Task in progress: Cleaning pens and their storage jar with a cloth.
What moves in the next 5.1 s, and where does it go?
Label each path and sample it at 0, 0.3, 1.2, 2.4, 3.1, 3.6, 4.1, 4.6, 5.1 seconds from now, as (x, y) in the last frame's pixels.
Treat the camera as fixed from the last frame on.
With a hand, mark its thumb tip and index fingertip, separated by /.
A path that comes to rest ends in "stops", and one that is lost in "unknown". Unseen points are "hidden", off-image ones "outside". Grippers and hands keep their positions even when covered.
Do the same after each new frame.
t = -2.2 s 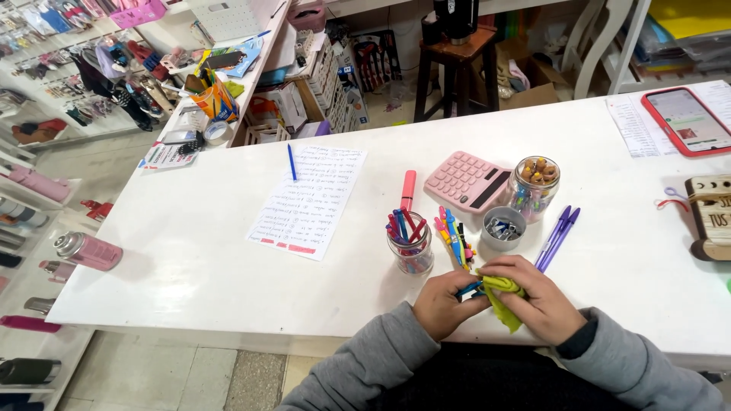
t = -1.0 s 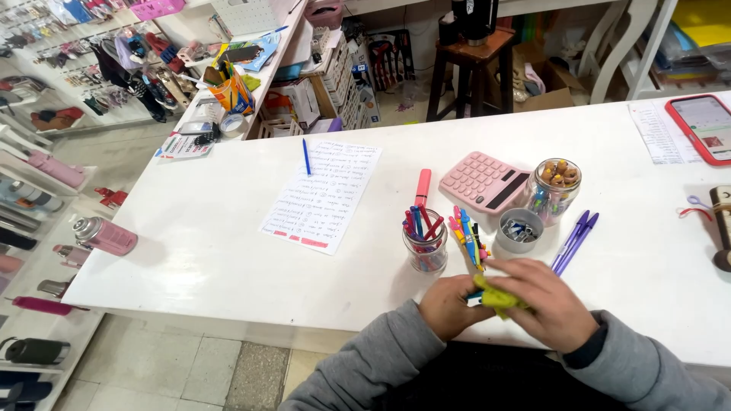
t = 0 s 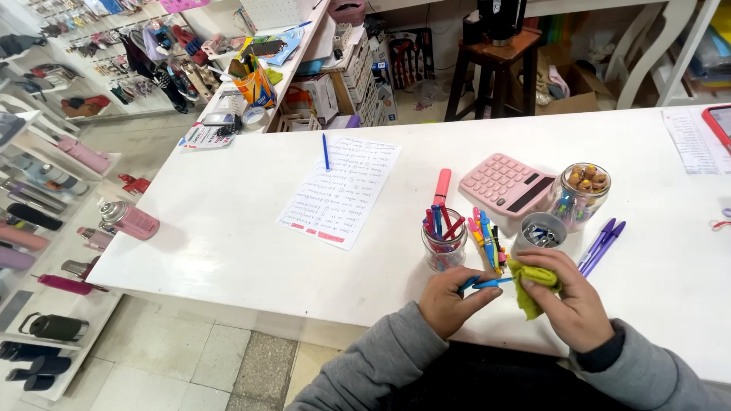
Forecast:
lime green cloth: (531, 285) (529, 308) (532, 292) (525, 326) (535, 311) (518, 326) (536, 306) (536, 278) (480, 301)
light blue pen: (491, 283) (492, 291) (491, 290) (491, 296) (504, 284) (487, 300) (469, 272) (475, 266) (453, 273)
left hand: (496, 296)/(494, 281) (500, 302)/(502, 289) (501, 301)/(502, 283) (494, 308)/(489, 291) (495, 310)/(491, 278) (500, 324)/(494, 301) (471, 287)/(476, 269) (451, 262)/(452, 244) (436, 275)/(441, 260)
right hand: (530, 283)/(523, 261) (518, 298)/(511, 283) (537, 281)/(528, 257) (514, 289)/(500, 296) (523, 290)/(518, 277) (499, 307)/(493, 293) (543, 290)/(535, 266) (546, 290)/(549, 266) (480, 295)/(474, 273)

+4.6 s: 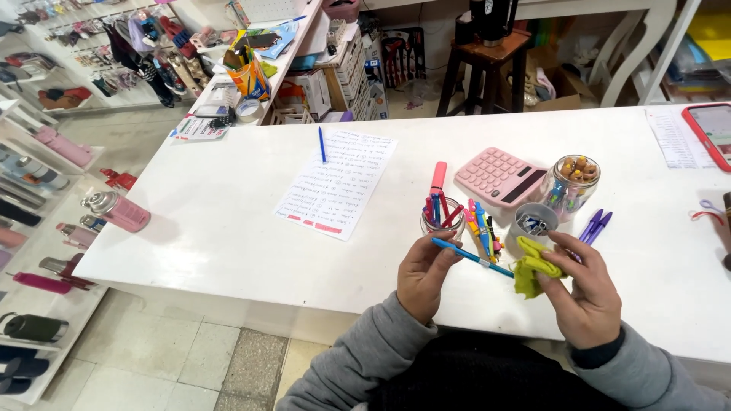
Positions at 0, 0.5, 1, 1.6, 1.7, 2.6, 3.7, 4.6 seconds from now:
lime green cloth: (532, 267) (477, 291) (522, 284) (495, 285) (493, 272) (479, 264) (528, 297) (607, 273)
light blue pen: (473, 257) (451, 265) (472, 283) (480, 259) (481, 253) (449, 227) hidden hidden
purple pen: (589, 229) (589, 229) (589, 229) (589, 229) (589, 229) (589, 229) (589, 229) (561, 271)
left hand: (450, 253)/(451, 235) (435, 266)/(440, 251) (432, 298)/(438, 293) (435, 284)/(439, 273) (439, 283)/(443, 270) (447, 259)/(437, 211) (484, 298)/(489, 285) (532, 297)/(520, 286)
right hand: (542, 279)/(544, 255) (477, 286)/(470, 265) (537, 269)/(520, 258) (505, 264)/(514, 233) (502, 255)/(514, 228) (474, 251)/(474, 235) (529, 283)/(557, 267) (636, 267)/(634, 244)

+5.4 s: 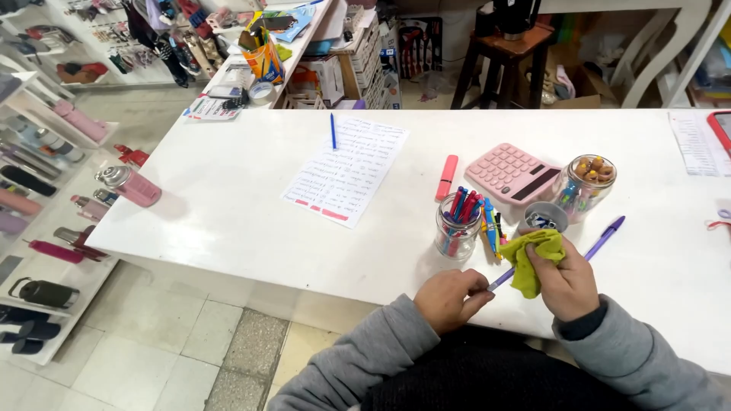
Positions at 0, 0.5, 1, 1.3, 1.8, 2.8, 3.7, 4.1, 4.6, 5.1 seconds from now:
lime green cloth: (531, 259) (545, 262) (596, 238) (524, 276) (503, 308) (518, 279) (523, 290) (524, 271) (523, 283) (520, 287)
purple pen: (508, 275) (514, 286) (512, 248) (532, 249) (483, 269) (491, 268) (489, 275) (474, 264) (487, 277) (487, 280)
left hand: (490, 299)/(483, 292) (490, 303)/(500, 312) (496, 295)/(502, 288) (500, 301)/(507, 292) (471, 268)/(478, 250) (478, 277)/(484, 274) (499, 289)/(499, 268) (489, 276)/(486, 262) (495, 287)/(498, 273) (494, 290)/(494, 276)
right hand: (532, 250)/(523, 235) (553, 248)/(533, 241) (623, 227)/(603, 210) (524, 269)/(509, 254) (493, 301)/(480, 293) (518, 270)/(505, 255) (516, 276)/(505, 262) (525, 268)/(517, 244) (512, 281)/(511, 260) (509, 283)/(504, 267)

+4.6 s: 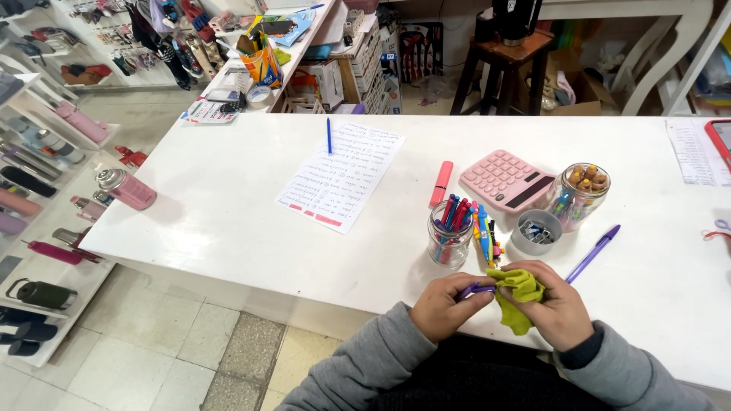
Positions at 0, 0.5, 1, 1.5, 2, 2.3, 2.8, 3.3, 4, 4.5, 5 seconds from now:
lime green cloth: (517, 296) (514, 300) (515, 306) (529, 289) (498, 317) (538, 290) (519, 305) (509, 307) (517, 320) (514, 323) (530, 302)
purple pen: (481, 289) (482, 292) (481, 290) (488, 284) (473, 313) (490, 310) (483, 292) (474, 301) (480, 295) (481, 291) (491, 284)
left hand: (489, 300)/(492, 286) (488, 303)/(489, 288) (488, 302)/(491, 289) (482, 293)/(482, 287) (491, 331)/(498, 316) (492, 318)/(488, 312) (486, 301)/(487, 291) (483, 309)/(484, 298) (485, 302)/(491, 284) (488, 305)/(489, 283) (484, 302)/(481, 284)
right hand: (507, 293)/(506, 272) (504, 295)/(499, 279) (511, 305)/(506, 283) (521, 288)/(524, 264) (494, 322)/(481, 298) (524, 283)/(525, 267) (505, 300)/(500, 283) (506, 311)/(499, 286) (504, 288)/(487, 288) (501, 297)/(482, 289) (509, 295)/(507, 279)

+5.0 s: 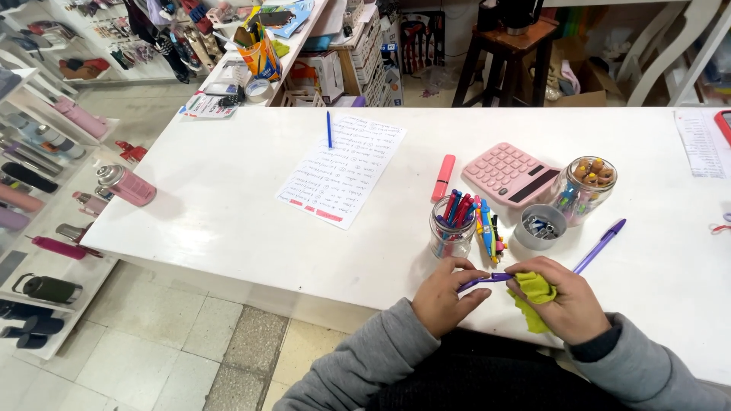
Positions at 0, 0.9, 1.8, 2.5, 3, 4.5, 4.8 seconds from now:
lime green cloth: (533, 296) (507, 310) (511, 279) (527, 277) (544, 284) (555, 283) (515, 315)
purple pen: (493, 277) (476, 296) (481, 279) (465, 260) (508, 291) (467, 213) hidden
purple pen: (601, 245) (601, 245) (601, 245) (601, 245) (601, 245) (608, 247) (550, 267)
left hand: (486, 296)/(483, 278) (496, 320)/(483, 290) (481, 292)/(482, 276) (438, 257)/(435, 246) (490, 309)/(497, 293) (510, 303)/(513, 295) (498, 283)/(497, 274)
right hand: (512, 288)/(510, 272) (500, 313)/(482, 290) (512, 288)/(502, 248) (519, 281)/(510, 255) (534, 282)/(524, 276) (565, 292)/(561, 277) (520, 324)/(504, 302)

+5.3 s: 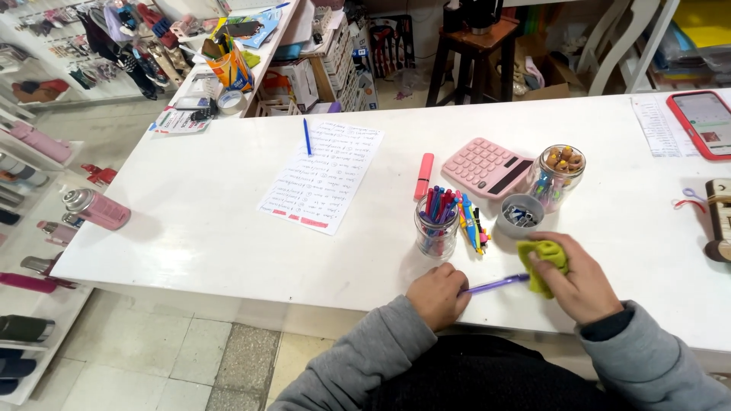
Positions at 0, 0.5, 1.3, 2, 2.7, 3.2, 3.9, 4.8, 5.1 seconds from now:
lime green cloth: (543, 263) (527, 241) (530, 262) (535, 253) (501, 274) (481, 306) (510, 286) (504, 294) (499, 296)
purple pen: (496, 284) (496, 251) (504, 267) (505, 261) (510, 242) (455, 261) (457, 255) (472, 263) (465, 261)
left hand: (469, 296)/(463, 288) (465, 276)/(458, 270) (479, 292)/(482, 287) (476, 287)/(481, 288) (474, 289)/(474, 285) (445, 255)/(454, 235) (449, 264)/(461, 258) (476, 278)/(478, 262) (470, 275)/(471, 262)
right hand: (539, 261)/(533, 238) (586, 228)/(530, 213) (558, 224)/(526, 233) (546, 229)/(525, 229) (497, 259)/(486, 251) (468, 310)/(460, 301) (488, 285)/(480, 265) (493, 273)/(490, 266) (492, 272)/(481, 269)

